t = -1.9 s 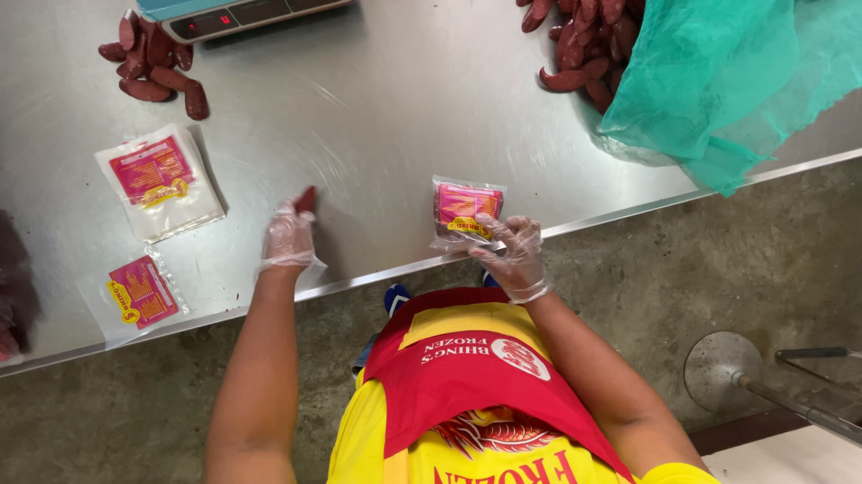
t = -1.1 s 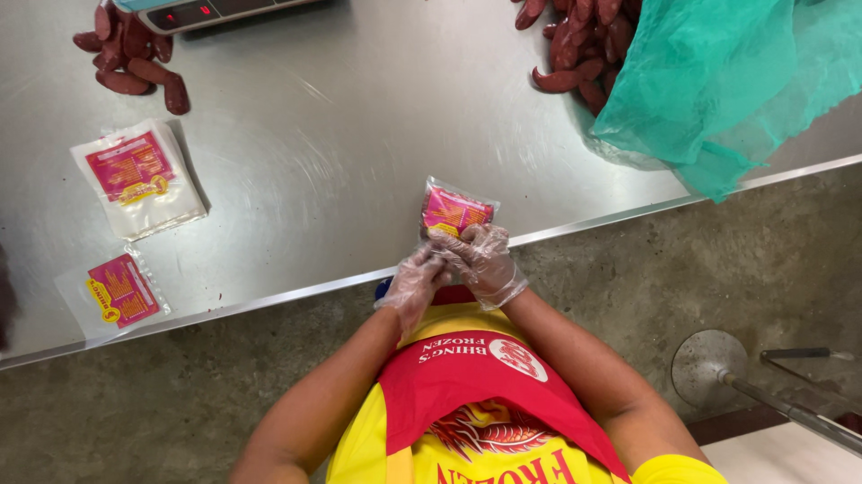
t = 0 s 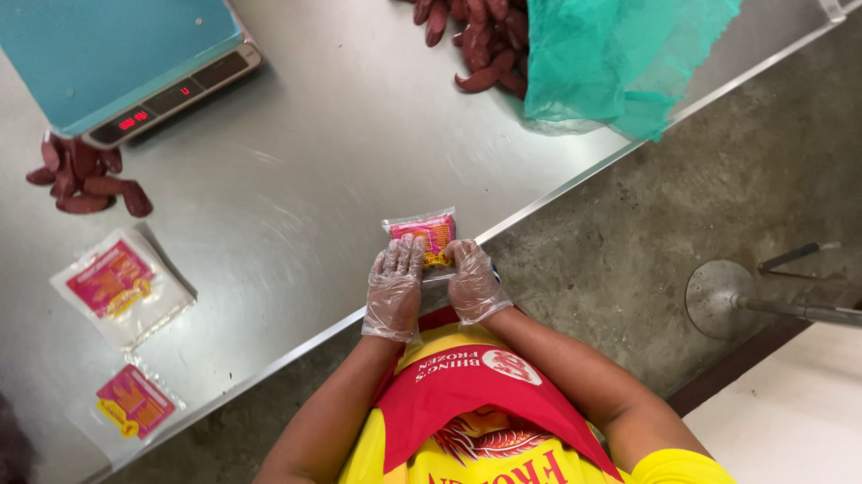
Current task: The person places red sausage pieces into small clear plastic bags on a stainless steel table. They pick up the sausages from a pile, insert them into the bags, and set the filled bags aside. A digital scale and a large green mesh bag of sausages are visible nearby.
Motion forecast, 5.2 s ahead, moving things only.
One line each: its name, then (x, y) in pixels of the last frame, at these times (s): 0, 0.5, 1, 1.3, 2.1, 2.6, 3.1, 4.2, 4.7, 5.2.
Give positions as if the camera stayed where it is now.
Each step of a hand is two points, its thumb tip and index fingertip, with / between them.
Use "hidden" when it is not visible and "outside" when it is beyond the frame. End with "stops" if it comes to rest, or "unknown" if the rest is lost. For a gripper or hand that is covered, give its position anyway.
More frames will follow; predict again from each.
clear sausage bag with pink label: (422, 241) (433, 229) (433, 228) (433, 229) (442, 237) (482, 230) (450, 303) (307, 288) (337, 291) (331, 292)
left hand: (414, 274)/(417, 239) (426, 269)/(438, 236) (413, 271)/(429, 242) (409, 271)/(425, 242) (439, 239)/(427, 242) (454, 252)/(444, 247) (456, 263)/(457, 269) (315, 297)/(314, 286) (322, 275)/(321, 281) (315, 303)/(313, 278)
right hand: (461, 269)/(449, 255) (458, 261)/(451, 249) (458, 264)/(452, 247) (458, 259)/(449, 247) (453, 222)/(447, 210) (505, 205)/(467, 208) (430, 268)/(421, 301) (333, 290)/(330, 288) (347, 261)/(352, 258) (337, 242)/(342, 230)

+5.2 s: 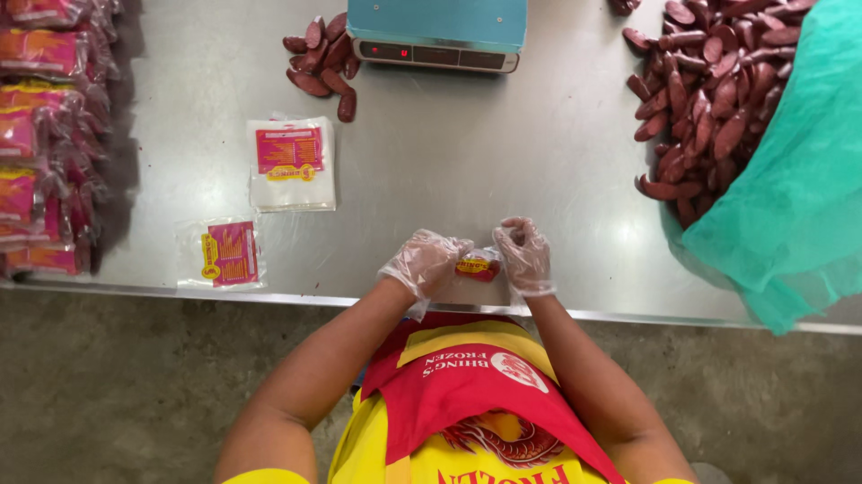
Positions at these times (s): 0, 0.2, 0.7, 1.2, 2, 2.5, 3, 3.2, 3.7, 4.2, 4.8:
clear sausage bag with pink label: (475, 266) (470, 259) (457, 276) (375, 242) outside outside stops
small bunch of red sausage pieces: (323, 62) (323, 62) (323, 62) (323, 62) (323, 62) (352, 50) (367, 86) (381, 117) (386, 112) (419, 162) (385, 196)
left hand: (459, 266)/(468, 246) (455, 275)/(451, 254) (460, 296)/(457, 275) (378, 263)/(368, 233) outside (300, 26)/outside (350, 59)/(354, 35) (368, 90)/(374, 69) (370, 73)/(346, 47) (409, 165)/(416, 138) (315, 169)/(308, 157)
right hand: (496, 233)/(503, 226) (460, 276)/(458, 236) (465, 277)/(457, 264) (414, 242)/(401, 232) (349, 213)/(355, 216) (353, 215)/(358, 218) (345, 212)/(348, 212) (344, 210)/(347, 211) (351, 212)/(352, 210) (441, 153)/(449, 137) (369, 173)/(366, 153)

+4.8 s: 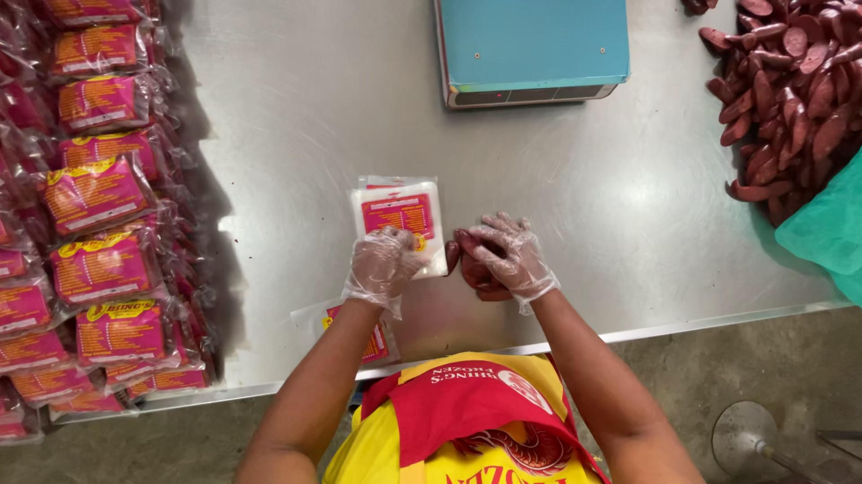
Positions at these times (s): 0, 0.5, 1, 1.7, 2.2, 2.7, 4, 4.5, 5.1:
clear sausage bag with pink label: (400, 225) (404, 226) (424, 240) (554, 236) (593, 239) (590, 263) (599, 266) stops
small bunch of red sausage pieces: (477, 263) (470, 246) stops
red sausage piece: hidden hidden hidden hidden hidden (493, 289) (544, 306) (570, 293) hidden
left hand: (420, 257)/(411, 244) (406, 231)/(398, 240) (417, 217)/(409, 219) (531, 252)/(544, 240) (565, 261)/(586, 245) (579, 283)/(594, 267) (549, 303)/(525, 304) (572, 308)/(559, 282) (555, 288)/(534, 287)
right hand: (475, 257)/(471, 236) (443, 270)/(437, 254) (440, 261)/(459, 206) (561, 266)/(580, 243) (613, 265)/(616, 263) (592, 286)/(584, 276) (584, 292)/(588, 277) (577, 293)/(590, 278) (587, 290)/(594, 277)

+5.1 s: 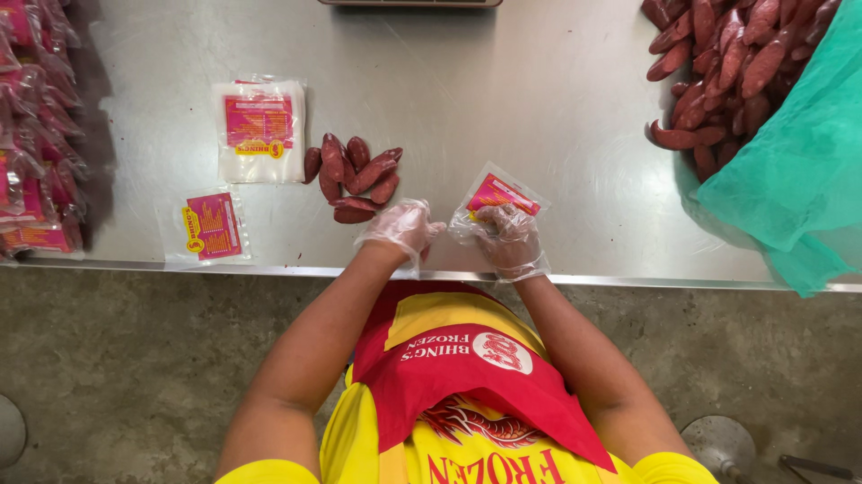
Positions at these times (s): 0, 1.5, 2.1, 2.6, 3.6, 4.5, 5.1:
clear sausage bag with pink label: (497, 203) (504, 199) (505, 198) (499, 204) (497, 208) (503, 202) (517, 210)
left hand: (441, 227)/(422, 226) (469, 237)/(458, 236) (472, 211)/(477, 199) (406, 194)/(407, 174) (399, 179)/(387, 167) (482, 229)/(490, 234) (360, 167)/(337, 150)
right hand: (475, 231)/(481, 215) (474, 229)/(470, 208) (478, 227)/(474, 205) (496, 234)/(479, 203) (495, 226)/(496, 198) (485, 233)/(486, 208) (515, 235)/(519, 204)

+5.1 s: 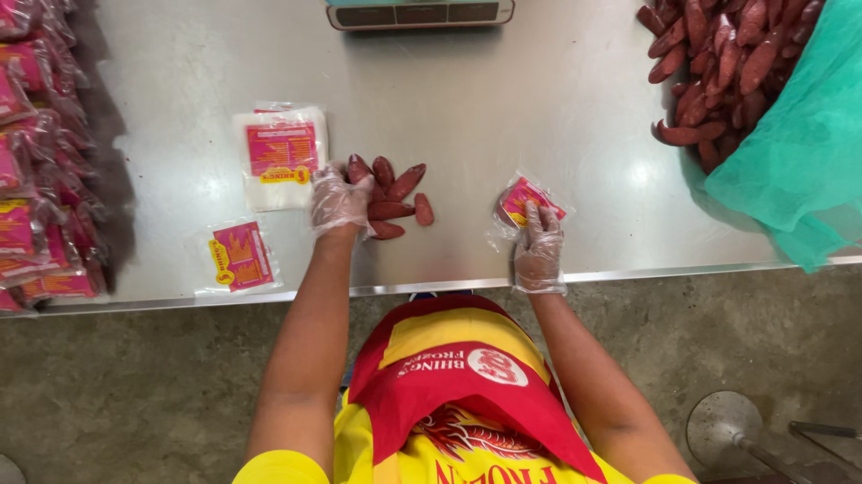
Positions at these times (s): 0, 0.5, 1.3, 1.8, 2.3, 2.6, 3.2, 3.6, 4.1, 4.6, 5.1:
clear sausage bag with pink label: (527, 210) (522, 203) (510, 195) (513, 210) (505, 224) (505, 224) (497, 222) (497, 218) (499, 220) (522, 223) (524, 215)
red sausage piece: (389, 210) (389, 210) (389, 210) (389, 210) (393, 210) (396, 210) (494, 261) hidden hidden hidden hidden
red sausage piece: (423, 210) (423, 210) (423, 210) (423, 210) (423, 210) (423, 210) (423, 210) (423, 210) (423, 210) (450, 226) (511, 247)
left hand: (370, 180)/(345, 165) (403, 208)/(401, 206) (491, 235)/(486, 235) (496, 255)/(491, 248) (374, 211)/(356, 184) (383, 211)/(371, 206) (473, 261)/(465, 259) (484, 252)/(480, 250) (477, 246)/(483, 233) (432, 227)/(443, 222) (491, 257)/(479, 261)
right hand: (526, 234)/(529, 203) (518, 224)/(521, 198) (510, 240)/(508, 206) (511, 264)/(505, 233) (528, 235)/(521, 233) (525, 233)/(519, 229) (526, 233)/(520, 230) (486, 219)/(470, 207) (503, 202)/(487, 199) (509, 254)/(515, 222) (506, 244)/(508, 223)

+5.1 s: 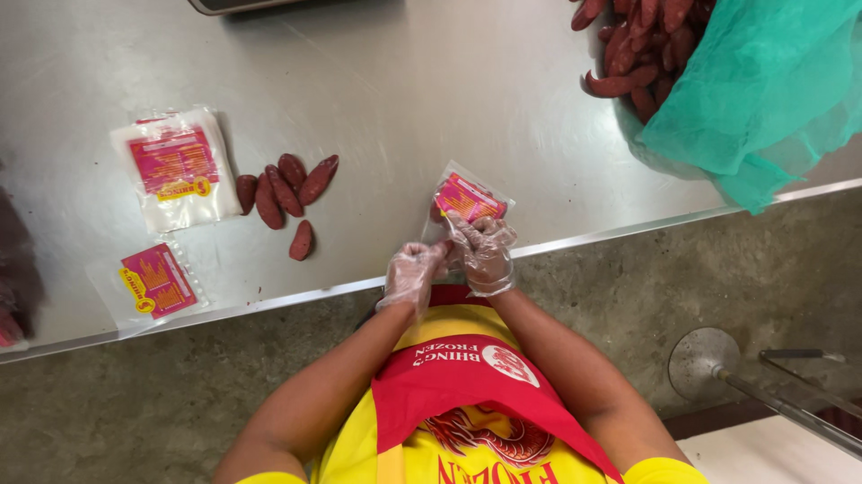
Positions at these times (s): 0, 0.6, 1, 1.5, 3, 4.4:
red sausage piece: (302, 239) (306, 241) (425, 260) hidden hidden hidden
left hand: (445, 250)/(434, 255) (311, 247)/(300, 247) (418, 261)/(409, 252) (431, 226)/(438, 231) (465, 243)/(472, 241) (232, 258)/(227, 258)
right hand: (455, 236)/(453, 214) (453, 236)/(451, 212) (450, 233)/(447, 211) (450, 229)/(444, 211) (464, 251)/(461, 245) (462, 250)/(465, 220)

